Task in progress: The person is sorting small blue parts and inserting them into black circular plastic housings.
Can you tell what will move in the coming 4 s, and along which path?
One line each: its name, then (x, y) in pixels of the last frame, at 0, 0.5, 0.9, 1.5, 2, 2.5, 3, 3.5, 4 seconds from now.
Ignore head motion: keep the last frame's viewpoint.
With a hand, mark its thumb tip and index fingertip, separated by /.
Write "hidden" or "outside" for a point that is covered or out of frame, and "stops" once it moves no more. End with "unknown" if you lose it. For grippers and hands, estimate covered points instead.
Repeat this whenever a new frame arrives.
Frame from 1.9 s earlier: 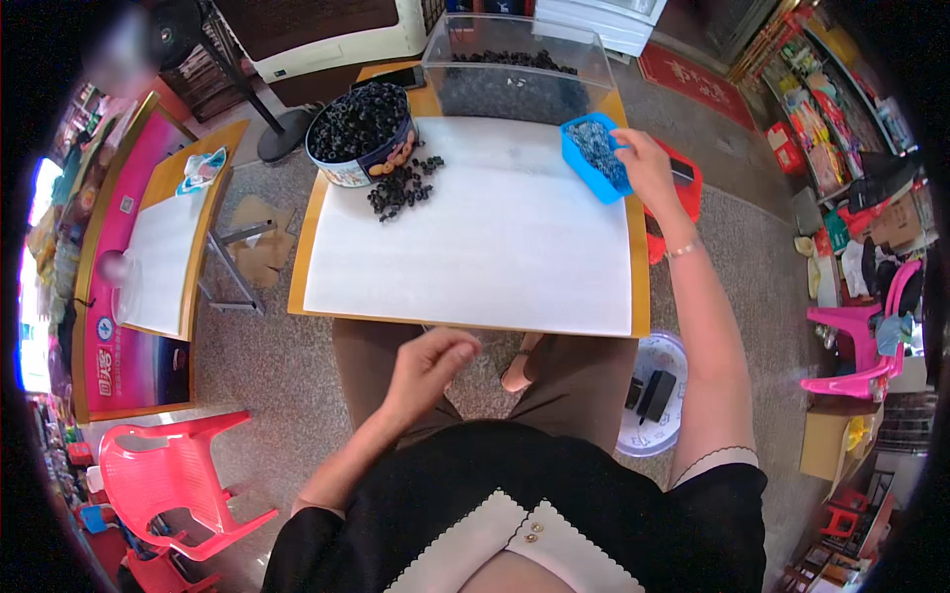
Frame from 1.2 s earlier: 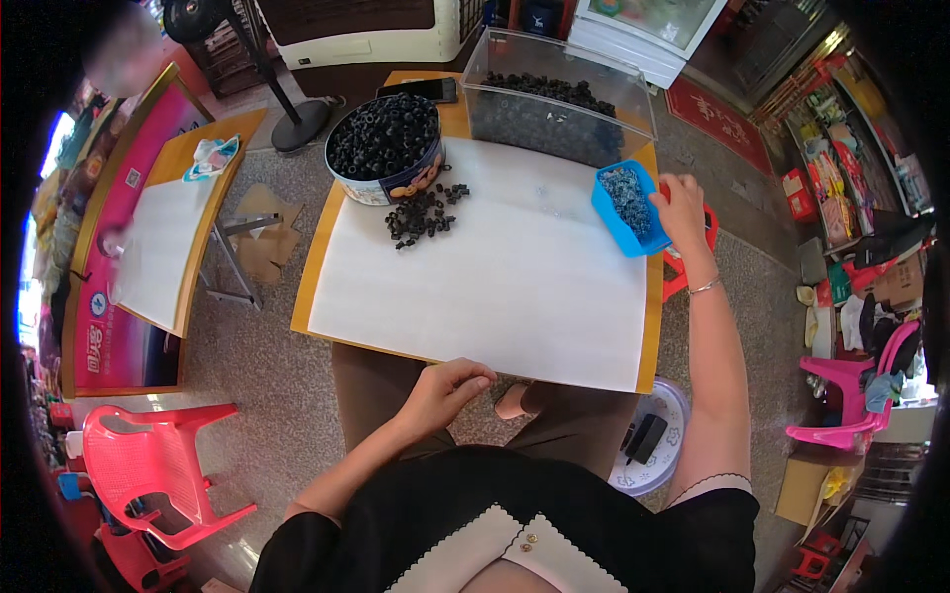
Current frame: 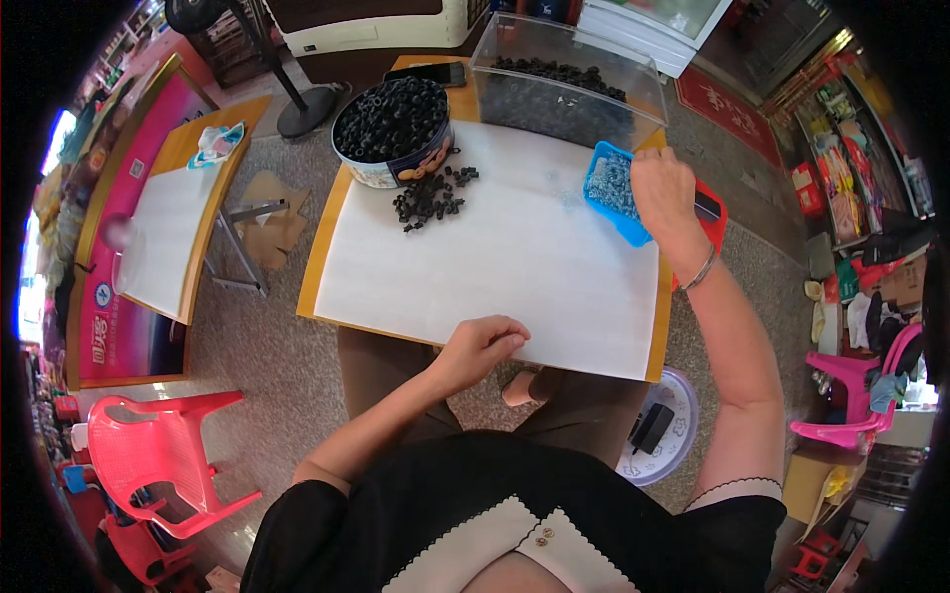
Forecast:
blue plastic basket: (617, 193) (607, 186) (620, 183) (652, 205) stops
left hand: (520, 340)/(524, 338) (580, 224)/(551, 171) (587, 219)/(565, 166) (575, 209)/(560, 175) (587, 327)/(591, 313) (539, 262)/(541, 257) (558, 227)/(561, 218) (559, 218)/(563, 215) (542, 226)/(548, 221)
right hand: (648, 170)/(648, 168) (631, 164)/(631, 163) (651, 165)/(651, 164) (679, 214)/(678, 202) (675, 209)/(669, 209) (648, 277)/(652, 266) (596, 262)/(596, 255) (603, 267)/(603, 254) (581, 238)/(580, 222)

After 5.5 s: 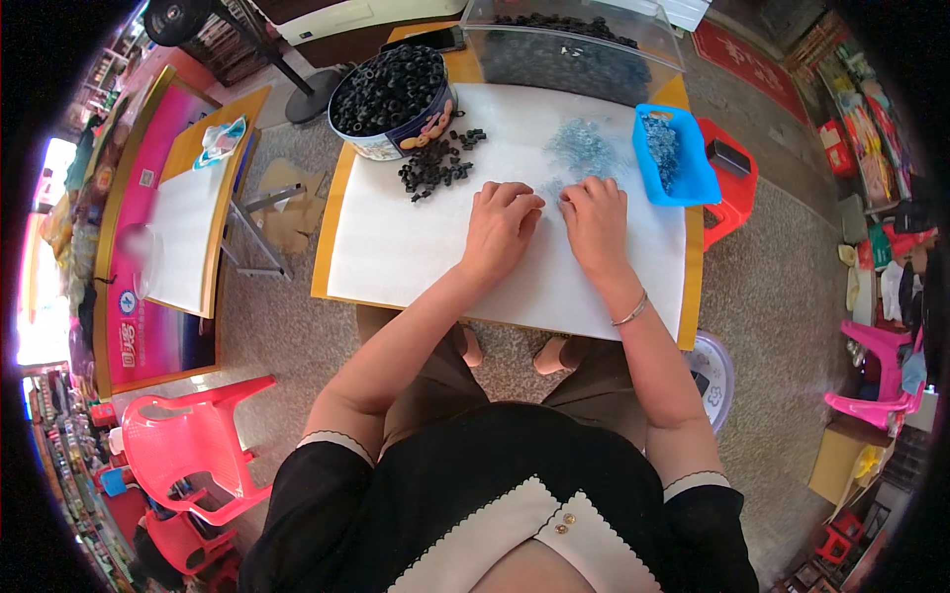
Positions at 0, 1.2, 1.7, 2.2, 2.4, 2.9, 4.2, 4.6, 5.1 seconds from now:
small blue wire part: hidden (562, 216) (561, 226) (564, 233) (567, 234) (574, 231) (579, 236) (574, 238) (573, 242)
left hand: (533, 214)/(541, 204) (557, 219)/(555, 211) (552, 228)/(553, 221) (555, 235)/(555, 232) (559, 236)/(556, 237) (568, 234)/(561, 234) (381, 455)/(383, 454) (380, 483)/(383, 482) (385, 503)/(389, 504)
right hand: (564, 206)/(566, 198) (570, 218)/(572, 213) (570, 231)/(570, 226) (571, 233)/(573, 232) (573, 236)/(572, 234) (579, 231)/(573, 230) (583, 238)/(581, 236) stops

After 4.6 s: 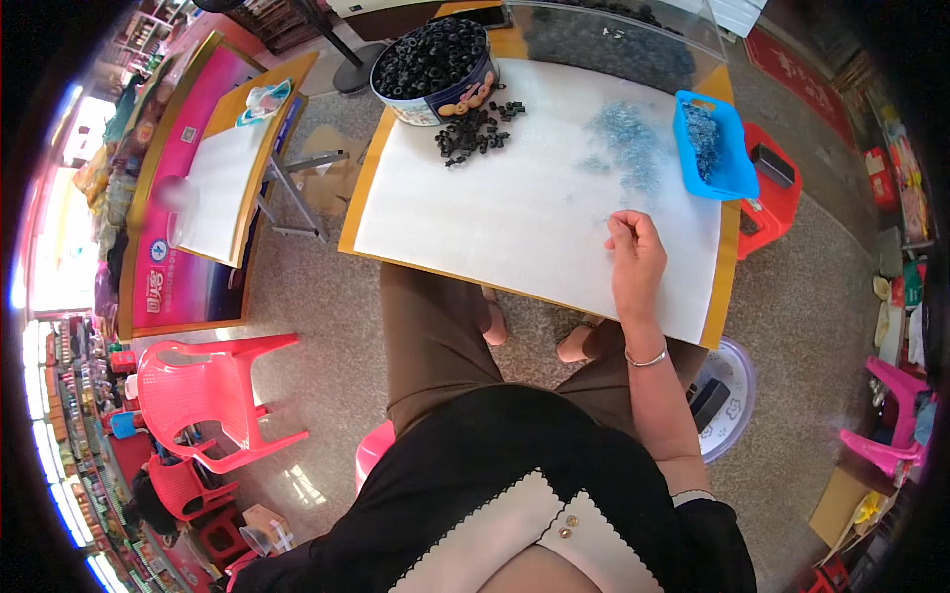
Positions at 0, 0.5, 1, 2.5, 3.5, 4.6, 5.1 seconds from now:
small blue wire part: (607, 218) (606, 222) (604, 224) (608, 225) (583, 227) (582, 219) (583, 217)
left hand: (382, 446)/(385, 446) (384, 468)/(388, 469) (384, 484)/(390, 488) (407, 285)/(408, 283) (574, 224)/(578, 225) (574, 220)/(578, 219) (575, 211)/(576, 227)
right hand: (614, 222)/(613, 218) (614, 221)/(612, 220) (613, 227)/(613, 225) (615, 228)/(610, 225) (589, 222)/(589, 229) (591, 217)/(585, 223) (592, 218)/(588, 218)

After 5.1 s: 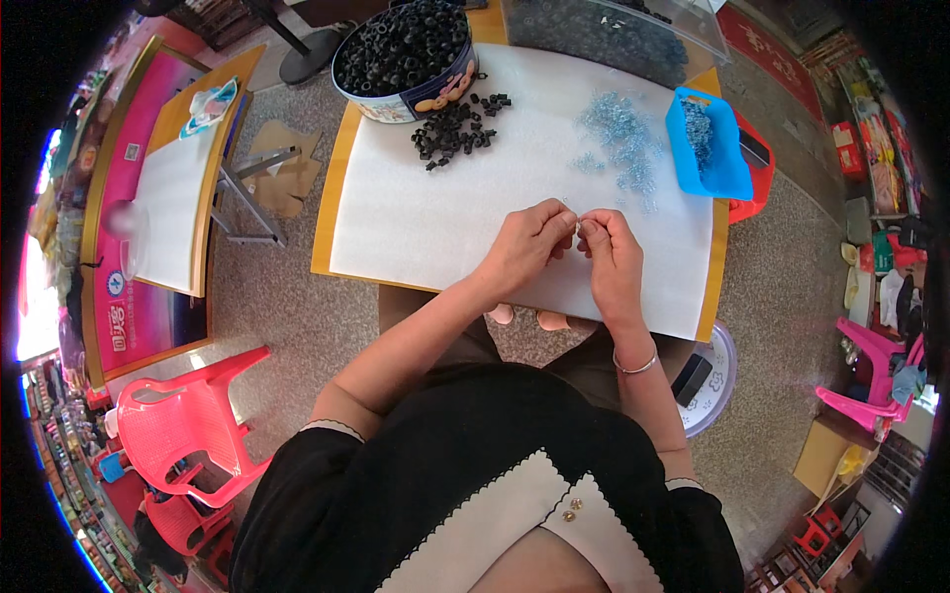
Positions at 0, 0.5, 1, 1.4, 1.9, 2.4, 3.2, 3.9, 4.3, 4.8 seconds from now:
left hand: (570, 216)/(569, 231) (554, 202)/(556, 190) (538, 203)/(548, 184) (553, 187)/(558, 170) (547, 169)/(555, 158) (552, 179)/(561, 164) (583, 168)/(583, 163) (571, 166)/(574, 166) (581, 175)/(583, 166) (583, 177)/(577, 171)
right hand: (587, 222)/(582, 221) (599, 217)/(600, 206) (604, 229)/(608, 218) (603, 229)/(604, 217) (615, 194)/(614, 185) (603, 175)/(604, 166) (599, 174)/(601, 173) (595, 181)/(598, 174) (605, 182)/(607, 172) (596, 180)/(598, 184)

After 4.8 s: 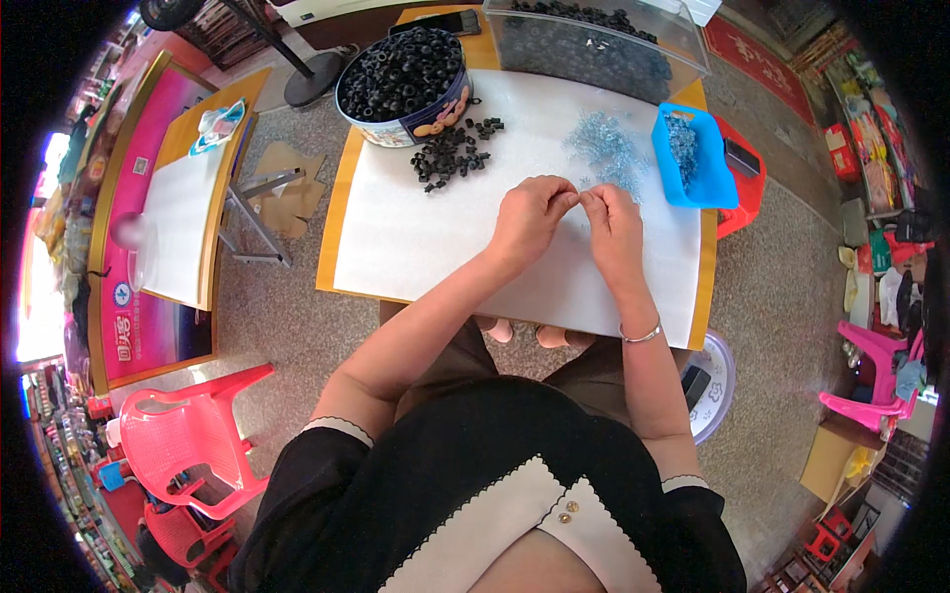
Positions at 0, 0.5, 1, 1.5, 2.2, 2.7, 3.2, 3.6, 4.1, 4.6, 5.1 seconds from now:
left hand: (573, 195)/(567, 189) (559, 192)/(557, 188) (569, 197)/(566, 199) (570, 202)/(571, 203) (570, 206)/(575, 206) (564, 208)/(572, 206) (548, 172)/(556, 166) (546, 188)/(555, 178) (565, 215)/(575, 202) (560, 214)/(570, 207) (557, 218)/(568, 210)
right hand: (585, 197)/(587, 201) (588, 204)/(588, 199) (580, 200)/(579, 204) (584, 206)/(584, 206) (586, 214)/(587, 210) (585, 210)/(583, 204) (580, 204)/(575, 196) (602, 224)/(587, 211) (646, 243)/(645, 227) (620, 234)/(620, 226) (613, 209)/(615, 202)

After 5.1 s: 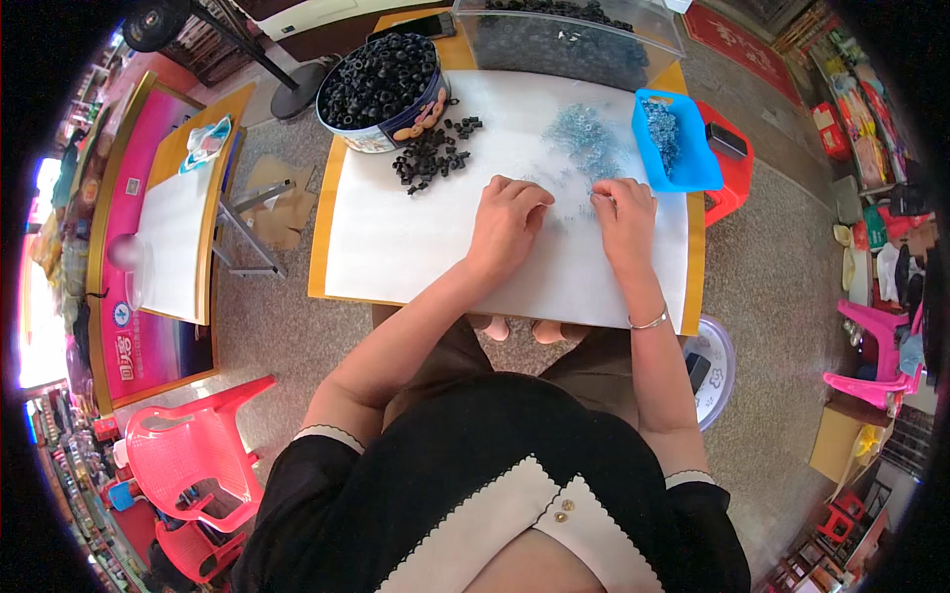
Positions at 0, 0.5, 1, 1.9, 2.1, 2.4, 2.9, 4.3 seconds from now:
small blue wire part: hidden hidden hidden hidden hidden hidden (566, 223) (573, 245)
left hand: (540, 211)/(551, 202) (577, 197)/(575, 190) (577, 192)/(565, 199) (582, 198)/(578, 193) (579, 195)/(575, 197) (570, 192)/(564, 198) (555, 222)/(553, 220) (567, 236)/(573, 240)
right hand: (596, 199)/(598, 192) (589, 204)/(591, 198) (590, 207)/(591, 200) (597, 201)/(591, 207) (597, 206)/(596, 208) (595, 215)/(598, 210) (601, 243)/(603, 228) (581, 248)/(582, 241)

